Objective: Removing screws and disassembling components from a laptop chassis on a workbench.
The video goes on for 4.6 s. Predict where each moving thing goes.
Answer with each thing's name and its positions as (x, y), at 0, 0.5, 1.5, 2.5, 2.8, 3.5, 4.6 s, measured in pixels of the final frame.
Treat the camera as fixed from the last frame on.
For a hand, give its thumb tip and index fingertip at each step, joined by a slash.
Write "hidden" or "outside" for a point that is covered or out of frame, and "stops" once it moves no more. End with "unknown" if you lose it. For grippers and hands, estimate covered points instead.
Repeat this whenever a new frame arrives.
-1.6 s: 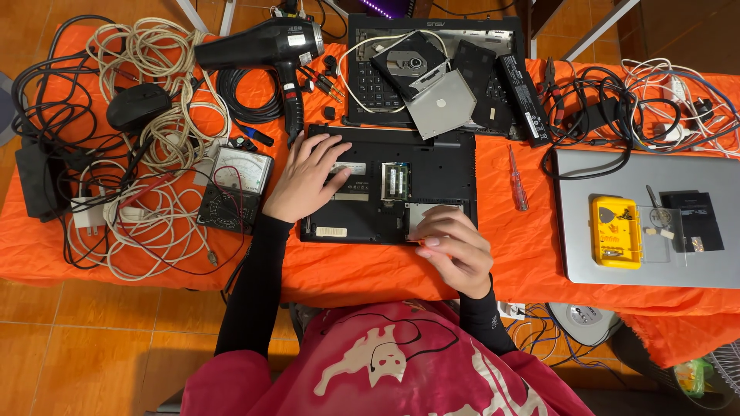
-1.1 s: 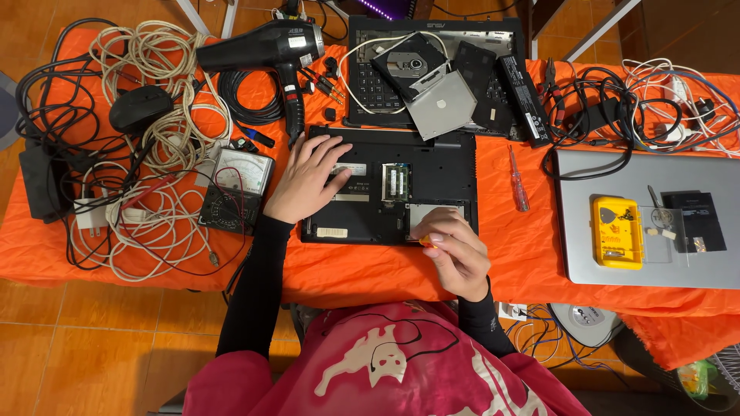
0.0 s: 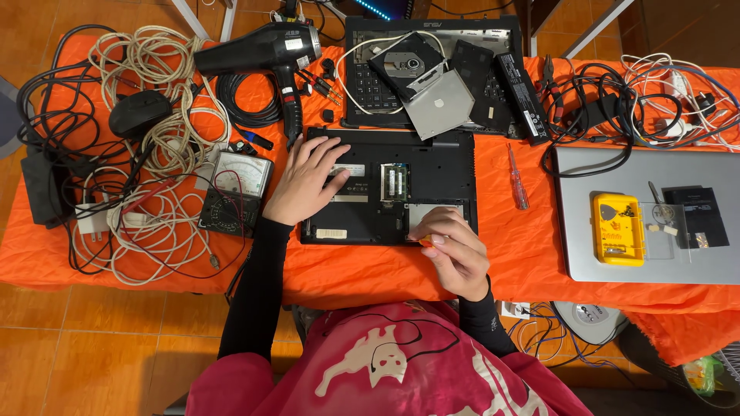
yellow-handled screwdriver: (424, 240) (422, 243) (616, 234) (650, 251) (622, 238) (606, 224) hidden
right hand: (423, 249)/(430, 233) (419, 250)/(426, 237) (641, 235)/(662, 231) (655, 245)/(654, 250) (625, 240)/(629, 245) (612, 237)/(617, 240) unknown

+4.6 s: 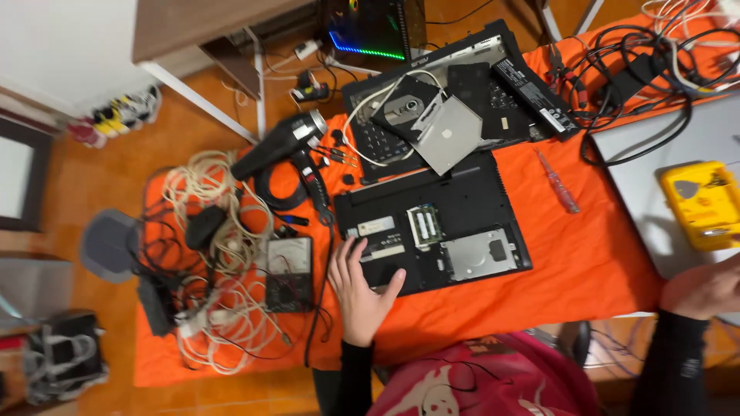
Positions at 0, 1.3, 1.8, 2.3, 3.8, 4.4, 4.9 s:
yellow-handled screwdriver: hidden outside outside (463, 104) (485, 79) (517, 129) (516, 124)
silver optical drive: (446, 133) (446, 133) (446, 133) (433, 112) (431, 93) (437, 95) (437, 95)
black optical drive with exposed spindle: (404, 110) (404, 110) (404, 110) (394, 89) (381, 104) (384, 109) (384, 109)
left hand: (394, 266)/(359, 239) (414, 294)/(377, 252) (405, 262)/(372, 216) (392, 140)/(390, 115) (397, 135)/(394, 116) (356, 165)/(351, 149) (349, 164)/(347, 152)

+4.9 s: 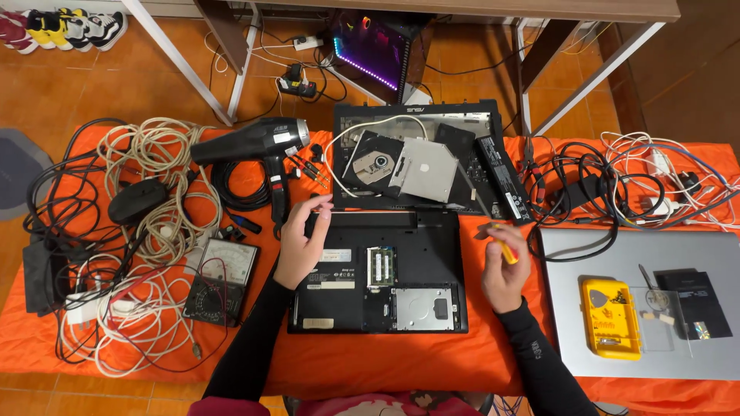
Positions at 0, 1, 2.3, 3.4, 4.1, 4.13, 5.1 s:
yellow-handled screwdriver: (491, 225) (473, 224) (512, 229) (513, 227) (511, 231) stops
left hand: (328, 211)/(329, 197) (330, 209)/(333, 196) (329, 215)/(330, 201) (295, 202)/(319, 193) stops
right hand: (494, 242)/(495, 232) (476, 242)/(476, 232) (541, 233)/(533, 226) (551, 229)/(534, 226) (562, 230)/(534, 230) (561, 230)/(533, 230) (555, 230)/(529, 234)

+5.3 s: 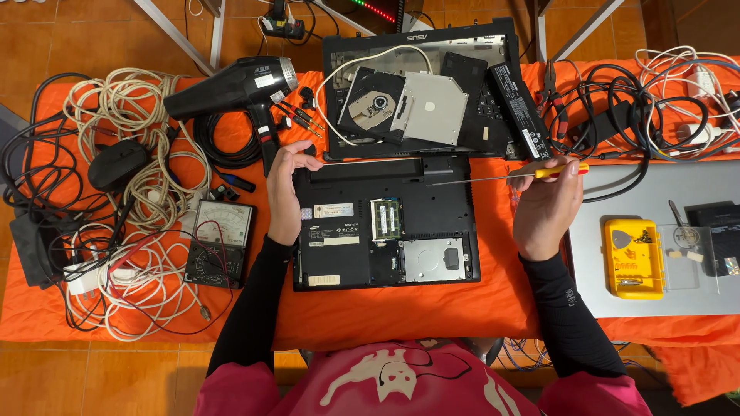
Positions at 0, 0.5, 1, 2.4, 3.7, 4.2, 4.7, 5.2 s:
yellow-handled screwdriver: (523, 174) (530, 178) (528, 182) (522, 183) (518, 184) (518, 184) (519, 184) (538, 178)
left hand: (282, 155)/(312, 146) (282, 158)/(312, 150) (286, 159)/(315, 158) (289, 162)/(318, 154) (285, 161)/(316, 151) (285, 161)/(316, 151) (285, 160)/(316, 151) (332, 179)/(335, 157)
right hand: (578, 166)/(547, 172) (585, 167)/(554, 174) (583, 169)/(552, 178) (576, 169)/(545, 177) (572, 169)/(539, 179) (572, 168)/(540, 178) (572, 169)/(540, 177) (598, 168)/(561, 174)

